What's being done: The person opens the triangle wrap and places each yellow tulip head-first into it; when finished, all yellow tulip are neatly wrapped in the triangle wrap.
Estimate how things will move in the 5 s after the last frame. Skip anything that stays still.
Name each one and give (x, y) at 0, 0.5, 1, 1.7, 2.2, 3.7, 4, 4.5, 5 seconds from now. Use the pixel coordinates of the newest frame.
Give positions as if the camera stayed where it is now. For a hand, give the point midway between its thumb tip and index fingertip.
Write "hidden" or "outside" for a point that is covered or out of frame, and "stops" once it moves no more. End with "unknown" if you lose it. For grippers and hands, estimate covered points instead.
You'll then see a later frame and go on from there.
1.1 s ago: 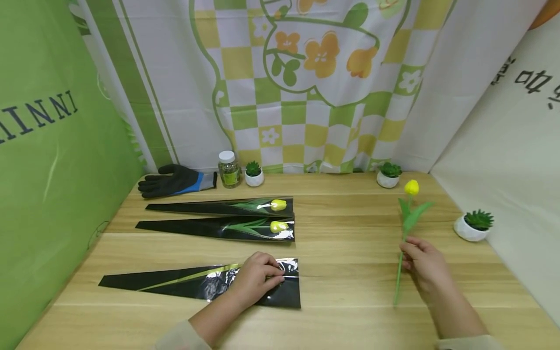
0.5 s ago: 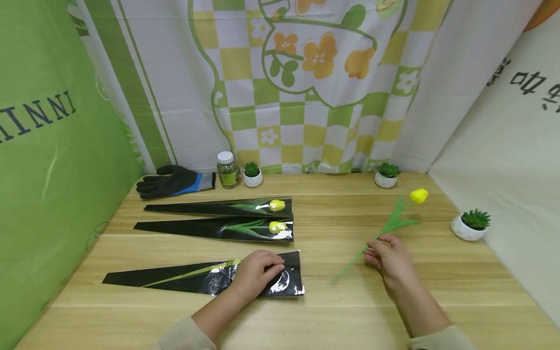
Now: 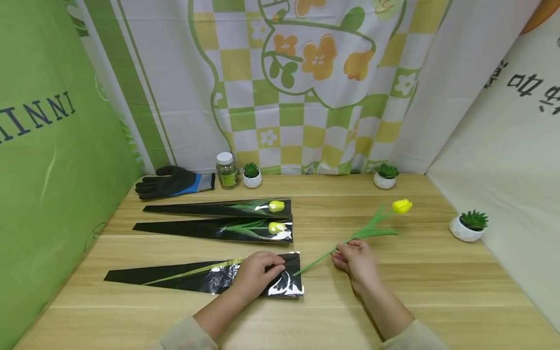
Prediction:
yellow tulip with green stem: (354, 237) (333, 242) (329, 243) (328, 251) (328, 256) (330, 263) (331, 262) (316, 265) (299, 270)
right hand: (345, 242) (321, 248) (316, 249) (318, 257) (322, 264) (346, 260) (346, 261) (333, 264) (315, 268)

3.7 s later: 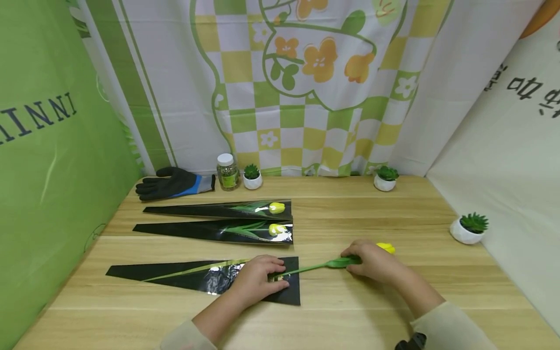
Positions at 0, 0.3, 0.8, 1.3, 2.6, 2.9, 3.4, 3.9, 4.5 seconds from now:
yellow tulip with green stem: (331, 264) (331, 264) (317, 267) (299, 271) (296, 271) (285, 271) (266, 272) (250, 273) (245, 274)
right hand: (346, 262) (346, 263) (333, 265) (315, 269) (357, 265) (347, 265) (324, 265) (309, 266) (306, 267)

